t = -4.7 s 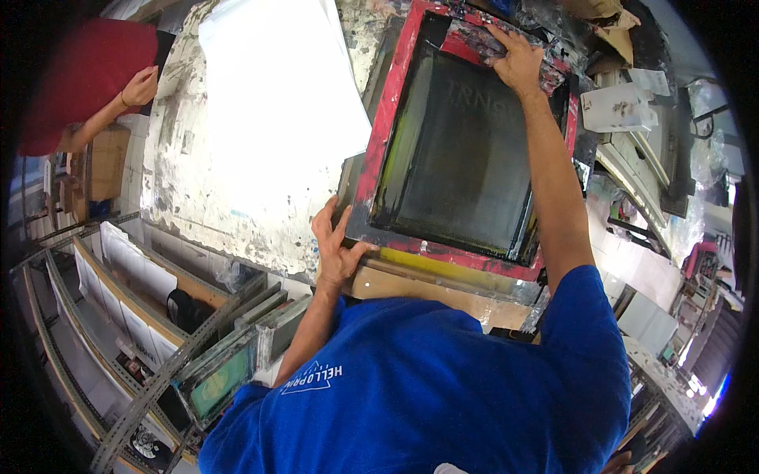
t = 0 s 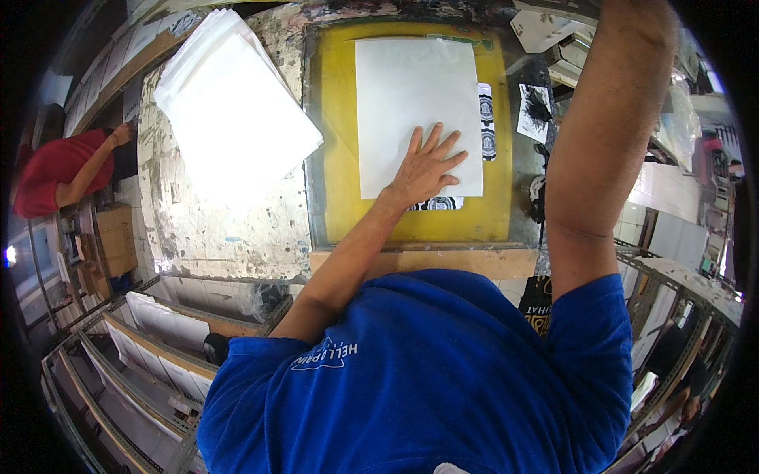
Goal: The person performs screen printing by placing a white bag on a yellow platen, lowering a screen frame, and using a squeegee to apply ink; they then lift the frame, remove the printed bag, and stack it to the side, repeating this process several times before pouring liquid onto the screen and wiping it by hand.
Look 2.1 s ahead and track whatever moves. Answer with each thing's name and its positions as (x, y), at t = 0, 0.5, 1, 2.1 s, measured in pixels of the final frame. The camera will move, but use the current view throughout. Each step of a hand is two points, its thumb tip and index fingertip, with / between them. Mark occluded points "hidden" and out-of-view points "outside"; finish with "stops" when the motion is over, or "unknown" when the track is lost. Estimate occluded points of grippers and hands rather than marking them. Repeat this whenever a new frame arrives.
red screen printing frame: hidden (331, 62) (405, 112) (402, 112)
red ink-stained squeegee: hidden hidden (420, 188) (403, 9)
white bag: (419, 116) (397, 140) hidden hidden
left hand: (454, 182)/(463, 154) (349, 169)/(286, 117) (354, 226)/(319, 196) (356, 233)/(322, 206)

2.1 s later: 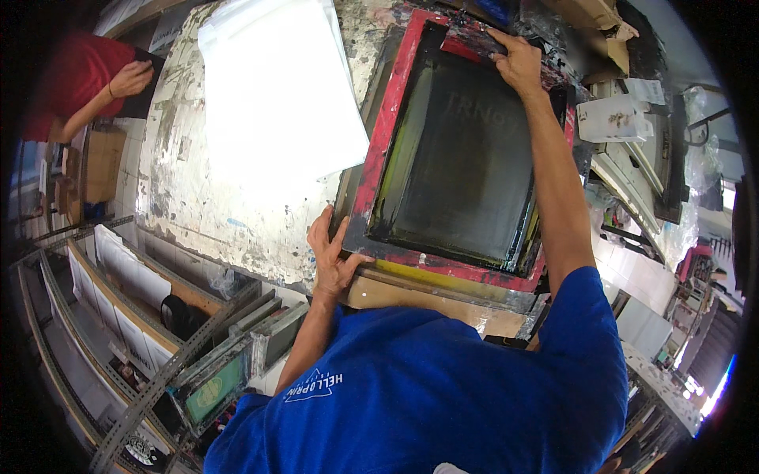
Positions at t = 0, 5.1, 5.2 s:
white bag: (282, 101) (504, 211) (517, 246)
left hand: (371, 255)/(348, 218) (483, 210)/(492, 169) (475, 196)/(466, 144)

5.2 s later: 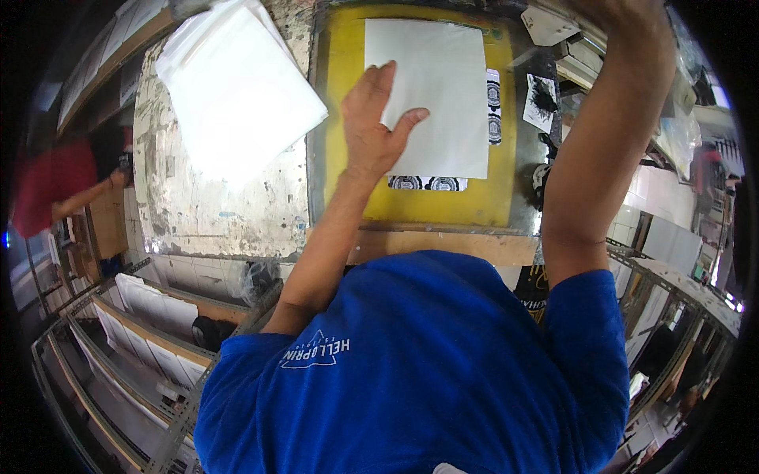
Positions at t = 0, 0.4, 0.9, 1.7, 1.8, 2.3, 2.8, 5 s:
red screen printing frame: hidden (417, 76) (418, 90) (411, 92) (412, 91) (416, 88) (410, 4) hidden
red ink-stained squeegee: hidden (411, 118) (429, 145) outside outside (445, 45) outside hidden
white bag: (243, 95) (243, 95) (243, 95) (243, 95) (243, 95) (243, 95) (243, 95) (288, 86)
left hand: (426, 113)/(396, 68) (355, 178)/(280, 132) (358, 204)/(324, 169) (363, 211)/(323, 177) (363, 212)/(321, 177) (362, 210)/(311, 177) (260, 86)/(192, 76) (339, 119)/(331, 107)

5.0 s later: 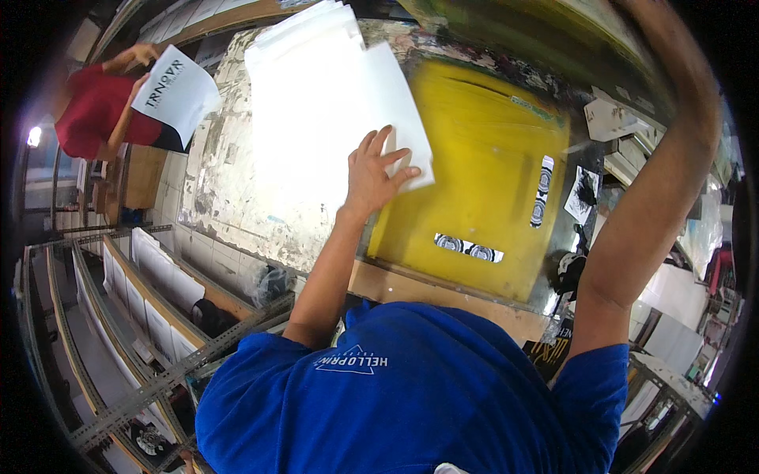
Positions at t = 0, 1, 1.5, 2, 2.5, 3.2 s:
red ink-stained squeegee: hidden hidden hidden (479, 232) (497, 153) (507, 88)
white bag: (370, 121) (483, 167) (493, 176) hidden hidden hidden
left hand: (408, 167)/(403, 153) (493, 224)/(509, 199) (492, 189)/(457, 121) (402, 248)/(376, 206) (399, 253)/(380, 215) (400, 256)/(377, 218)

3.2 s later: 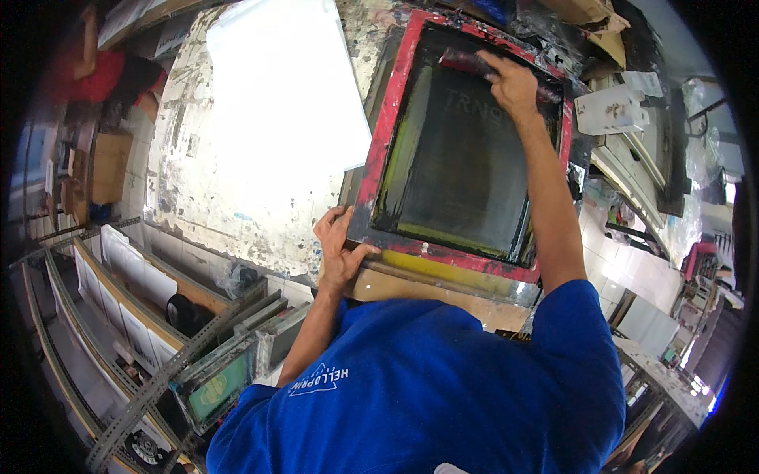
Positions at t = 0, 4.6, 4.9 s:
red screen printing frame: (465, 149) hidden (496, 130)
white bag: (287, 97) (469, 157) (494, 212)
left hand: (378, 250)/(353, 210) (484, 220)/(500, 189) (413, 184)/(338, 87)

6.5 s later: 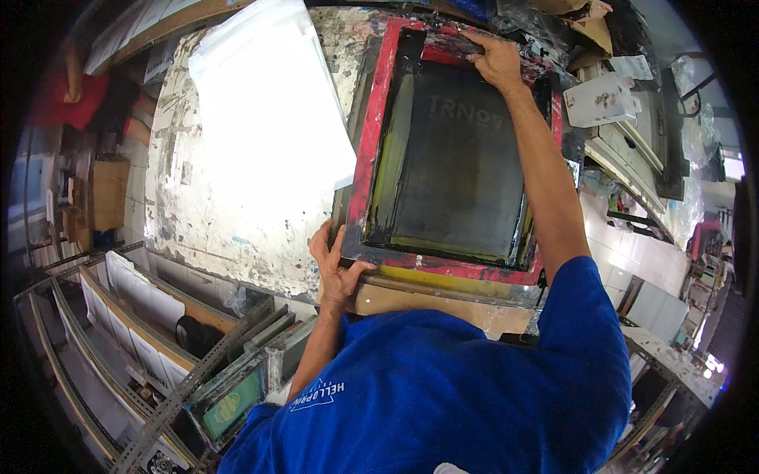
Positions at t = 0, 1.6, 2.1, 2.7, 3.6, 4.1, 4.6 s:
red screen printing frame: (453, 156) hidden (577, 69) (538, 46) hidden hidden (388, 93)
white bag: hidden (473, 171) (361, 153) (97, 110) (97, 110) (97, 110) hidden
white bag: (270, 109) (270, 109) (270, 109) (270, 109) (409, 145) (457, 163) (476, 187)
left hand: (374, 264)/(344, 227) (413, 74)/(405, 71) (233, 135)/(237, 134) (264, 157)/(249, 155) (443, 203)/(452, 176) (479, 229)/(494, 203) (478, 221)/(455, 154)

